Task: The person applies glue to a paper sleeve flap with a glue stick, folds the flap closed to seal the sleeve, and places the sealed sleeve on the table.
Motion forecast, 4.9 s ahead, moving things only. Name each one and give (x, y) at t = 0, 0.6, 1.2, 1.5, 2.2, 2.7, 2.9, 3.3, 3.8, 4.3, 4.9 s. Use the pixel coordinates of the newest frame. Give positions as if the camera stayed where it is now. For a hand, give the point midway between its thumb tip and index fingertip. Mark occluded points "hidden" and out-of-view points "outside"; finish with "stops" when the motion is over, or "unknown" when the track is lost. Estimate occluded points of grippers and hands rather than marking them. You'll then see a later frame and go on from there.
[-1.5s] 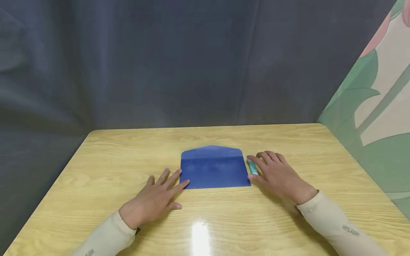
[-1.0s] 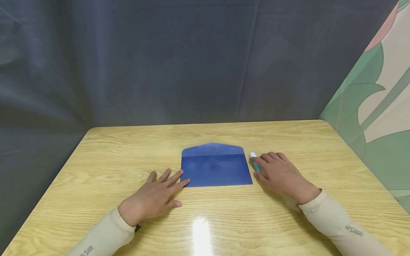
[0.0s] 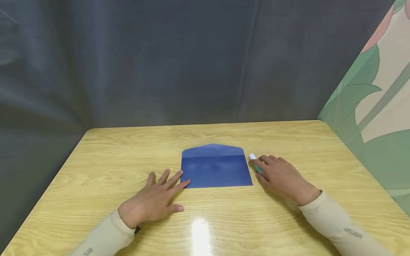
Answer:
teal and white glue stick: (257, 167) (257, 168) (260, 169) (259, 167) (257, 165) (255, 165) (255, 165) (252, 166) (245, 171) (235, 178) (222, 186)
small white glue stick cap: (252, 156) (252, 157) (255, 159) (253, 158) (247, 160) (244, 162) (243, 162) (240, 163) (233, 169) (224, 178) (209, 187)
right hand: (259, 169) (259, 169) (262, 170) (262, 169) (261, 166) (258, 164) (258, 166) (256, 168) (249, 172) (239, 179) (226, 187)

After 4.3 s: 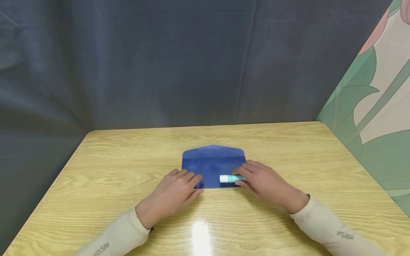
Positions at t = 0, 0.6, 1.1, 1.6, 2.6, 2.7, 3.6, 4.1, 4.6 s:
teal and white glue stick: (235, 178) (222, 186) stops
small white glue stick cap: (224, 178) (209, 188) stops
left hand: (207, 185) (218, 187) (214, 191) (213, 193) stops
right hand: (238, 180) (226, 187) (222, 187) (221, 191) stops

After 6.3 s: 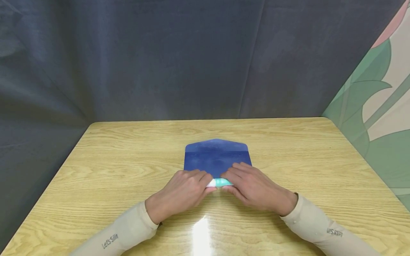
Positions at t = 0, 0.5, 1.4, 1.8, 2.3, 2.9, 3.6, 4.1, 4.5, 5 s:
small white glue stick cap: (212, 183) (212, 183) (212, 183) (212, 183) (204, 177) (190, 167) (187, 164) (174, 159) (170, 155) (170, 159)
left hand: (215, 188) (215, 188) (214, 189) (214, 188) (207, 181) (198, 168) (194, 166) (180, 160) (173, 155) (172, 158)

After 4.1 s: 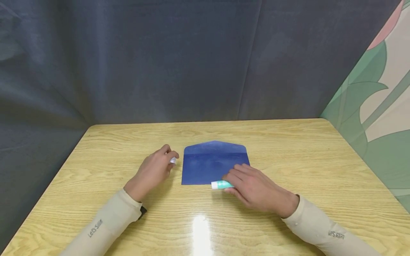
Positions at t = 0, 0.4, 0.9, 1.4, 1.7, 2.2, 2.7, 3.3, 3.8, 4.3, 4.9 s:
teal and white glue stick: (226, 184) (226, 185) (226, 185) (225, 186) (226, 185) (226, 184) (226, 183) (227, 184) (224, 186) (218, 190) (215, 182)
blue paper envelope: (217, 164) (217, 164) (217, 164) (217, 164) (217, 164) (216, 164) (215, 166) (213, 173) stops
left hand: (179, 162) (172, 157) (170, 160) (172, 160) (183, 163) (205, 189) (204, 192) (200, 200) (211, 188) (219, 194) (213, 185)
right hand: (229, 187) (229, 187) (229, 187) (229, 187) (228, 187) (229, 186) (229, 186) (231, 185) (227, 187) (223, 194) (229, 185)

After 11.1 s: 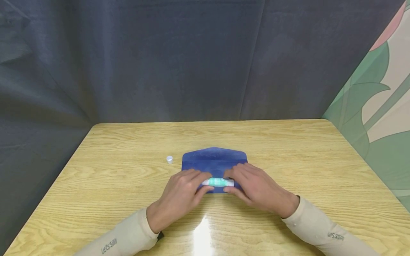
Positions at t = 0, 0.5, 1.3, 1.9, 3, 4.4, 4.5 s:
teal and white glue stick: (218, 182) (223, 189) (225, 195) (219, 168) (183, 156) (215, 156) (220, 157)
left hand: (217, 184) (223, 189) (226, 195) (214, 196) (208, 198) stops
right hand: (229, 184) (228, 192) (229, 199) (224, 173) (189, 163) (221, 163) (226, 164)

